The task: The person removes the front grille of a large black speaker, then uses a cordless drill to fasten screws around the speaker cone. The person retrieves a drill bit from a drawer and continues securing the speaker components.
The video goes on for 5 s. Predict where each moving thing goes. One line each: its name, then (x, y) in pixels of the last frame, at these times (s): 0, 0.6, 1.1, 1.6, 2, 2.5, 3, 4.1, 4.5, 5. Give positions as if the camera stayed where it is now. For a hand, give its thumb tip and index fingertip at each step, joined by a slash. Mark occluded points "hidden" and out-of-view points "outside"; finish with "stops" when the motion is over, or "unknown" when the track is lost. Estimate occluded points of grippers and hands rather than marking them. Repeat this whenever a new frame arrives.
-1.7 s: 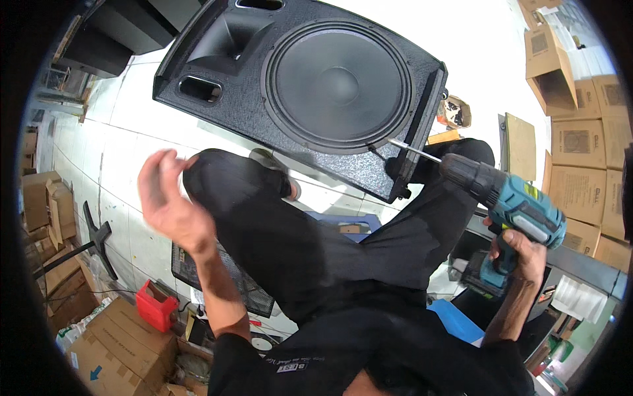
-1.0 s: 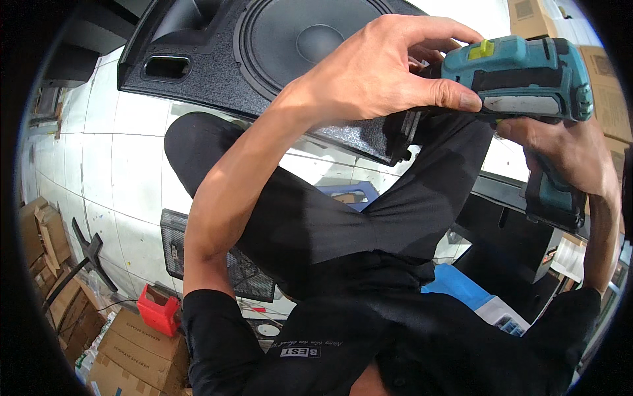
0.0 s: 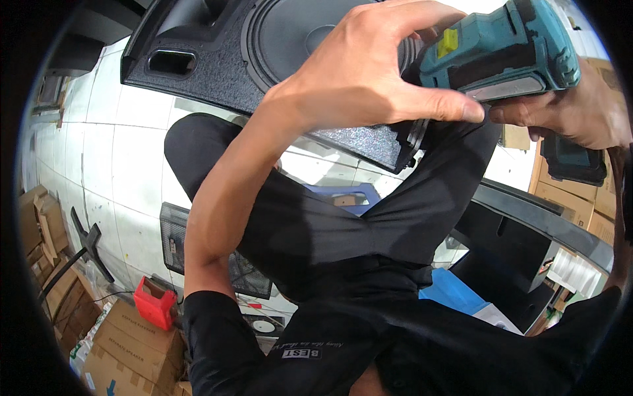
teal cordless drill: (500, 67) (506, 67) (513, 66) (543, 77) (560, 91) (460, 42) (441, 40) (420, 23) (418, 10) (440, 13)
left hand: (467, 124)/(470, 29) (478, 114)/(481, 33) (441, 101)/(445, 41) (373, 116)/(378, 102) (375, 107)/(377, 99) outside/(339, 21) (348, 11)/(351, 35) outside/(313, 19) outside/(307, 5) (279, 7)/(293, 16)
right hand: (495, 130)/(484, 80) (495, 120)/(490, 94) (502, 115)/(503, 99) (533, 125)/(530, 103) (554, 139)/(553, 125) (456, 100)/(452, 79) (440, 105)/(443, 77) (479, 56)/outside (487, 56)/outside (484, 66)/outside

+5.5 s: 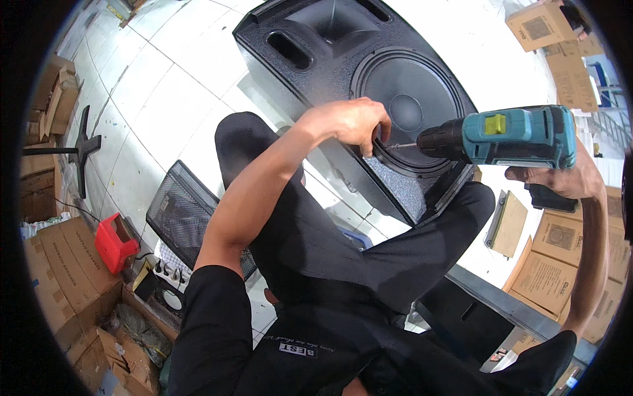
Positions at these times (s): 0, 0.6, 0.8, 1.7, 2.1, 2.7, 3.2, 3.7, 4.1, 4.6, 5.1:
teal cordless drill: (514, 139) (526, 133) (496, 96) (469, 65) (455, 55) (441, 50) (444, 49) (446, 43) (470, 46) (502, 56) (508, 68)
left hand: (366, 155)/(381, 138) (372, 91)/(373, 89) (359, 42)/(366, 45) (387, 60)/(389, 72) (383, 47)/(385, 58) (382, 30)/(388, 43) (380, 36)/(385, 46) (361, 39)/(363, 41) (348, 102)/(353, 87) (346, 90)/(346, 86) (329, 90)/(335, 84)
right hand: (513, 182)/(518, 145) (520, 162)/(519, 149) (486, 133)/(490, 120) (459, 98)/(467, 80) (458, 97)/(454, 56) (417, 83)/(434, 72) (434, 82)/(439, 77) (437, 83)/(442, 71) (456, 83)/(465, 70) (488, 87)/(490, 77) (493, 97)/(496, 84)

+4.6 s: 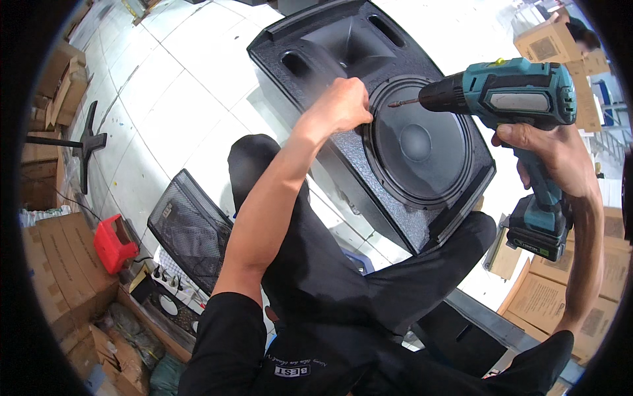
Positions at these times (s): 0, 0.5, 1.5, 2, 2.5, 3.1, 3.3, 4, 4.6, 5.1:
teal cordless drill: (518, 101) (522, 112) (527, 109) (523, 103) (507, 80) (486, 49) (480, 48) (480, 49) (472, 42) (474, 49)
left hand: (358, 118)/(358, 113) (341, 116)/(347, 110) (346, 110)/(349, 108) (336, 105)/(341, 102) (337, 111)/(345, 109) (403, 27)/(403, 31) (435, 44)/(432, 38) (443, 55)/(434, 41) (444, 74)/(434, 37) (444, 82)/(439, 39)
right hand: (501, 134)/(503, 119) (504, 142)/(508, 125) (511, 139)/(512, 128) (508, 132)/(507, 124) (494, 104)/(491, 101) (480, 71)/(476, 73) (474, 66)/(471, 68) (477, 71)/(476, 71) (480, 76)/(475, 45) (481, 84)/(473, 50)

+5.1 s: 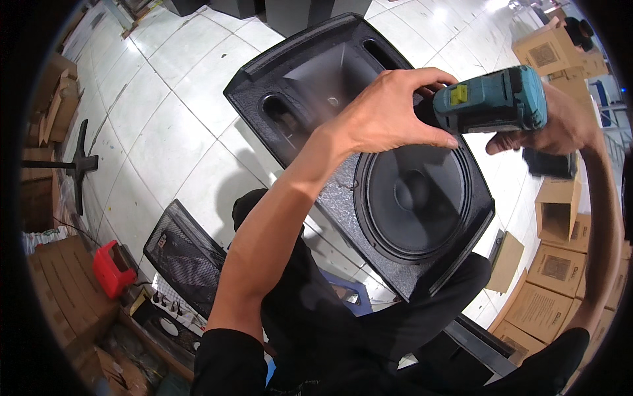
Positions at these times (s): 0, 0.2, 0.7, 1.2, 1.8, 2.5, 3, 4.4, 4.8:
teal cordless drill: (491, 103) (487, 89) (493, 95) (500, 95) (540, 110) (539, 133) (530, 122) (532, 98) (531, 100)
left hand: (451, 148)/(449, 85) (450, 137)/(441, 78) (452, 140)/(448, 81) (381, 133)/(389, 111) (371, 127)/(369, 120) (343, 183)/(334, 171) (345, 184)/(334, 172) (525, 119)/(516, 63) (532, 128)/(524, 81)
right hand: (494, 149)/(489, 100) (492, 134)/(489, 87) (490, 139)/(483, 101) (494, 140)/(498, 118) (528, 146)/(530, 130) (527, 153)/(528, 147) (517, 144)/(518, 135) (514, 132)/(515, 111) (514, 131)/(516, 112)

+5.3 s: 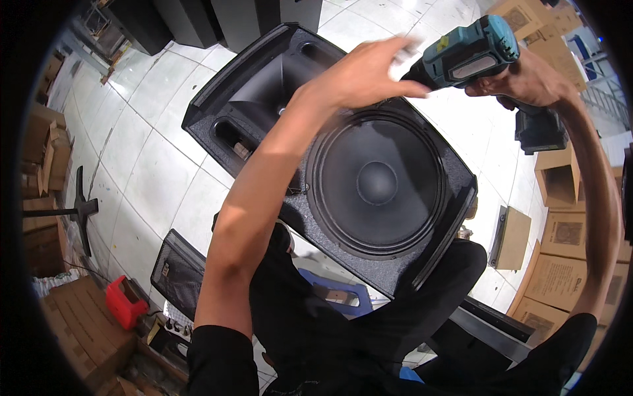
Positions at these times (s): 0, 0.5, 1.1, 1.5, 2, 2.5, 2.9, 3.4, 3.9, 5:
teal cordless drill: (473, 59) (494, 69) (549, 173) (542, 159) (523, 129) (520, 126) (520, 126) (502, 96) (513, 94) (506, 97)
left hand: (417, 92)/(415, 52) (379, 107)/(378, 99) (290, 180)/(288, 172) (285, 188)/(279, 179) (278, 193)/(275, 184) (278, 193)/(275, 185) (278, 193)/(276, 183) (313, 120)/(305, 113) (536, 113)/(534, 61) (523, 101)/(524, 63)
right hand: (472, 95)/(468, 70) (496, 104)/(494, 86) (531, 199)/(532, 186) (529, 185)/(530, 176) (511, 151)/(509, 144) (508, 150)/(507, 141) (507, 151)/(506, 138) (508, 137)/(493, 110) (506, 127)/(495, 111) (494, 120)/(495, 117)

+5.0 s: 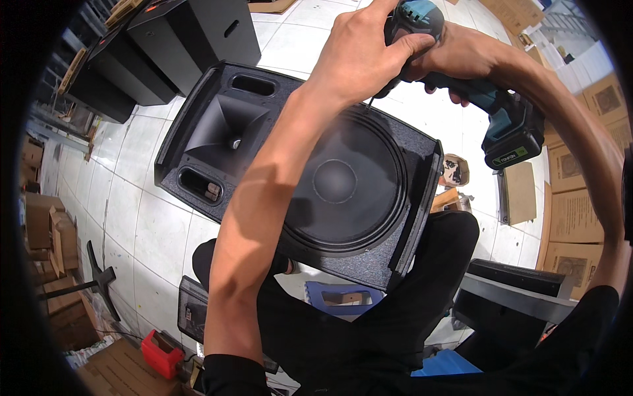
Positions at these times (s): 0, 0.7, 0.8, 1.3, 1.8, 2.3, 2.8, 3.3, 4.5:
teal cordless drill: (415, 42) (418, 36) (420, 36) (421, 34) (447, 41) (496, 102) (492, 106) (488, 102) (480, 98)
left hand: (428, 36)/outside (432, 32)/outside (433, 32)/outside (398, 26)/(390, 2) (365, 107)/(361, 104) (259, 169)/(259, 162) (247, 195)/(245, 188) (251, 198)/(249, 194) (489, 112)/(487, 54)
right hand: (414, 72)/(420, 68) (413, 65)/(422, 66) (413, 64)/(421, 66) (421, 66)/(428, 61) (450, 72)/(452, 63) (495, 134)/(494, 120) (490, 136)/(487, 126) (488, 136)/(484, 122) (475, 138)/(474, 117)

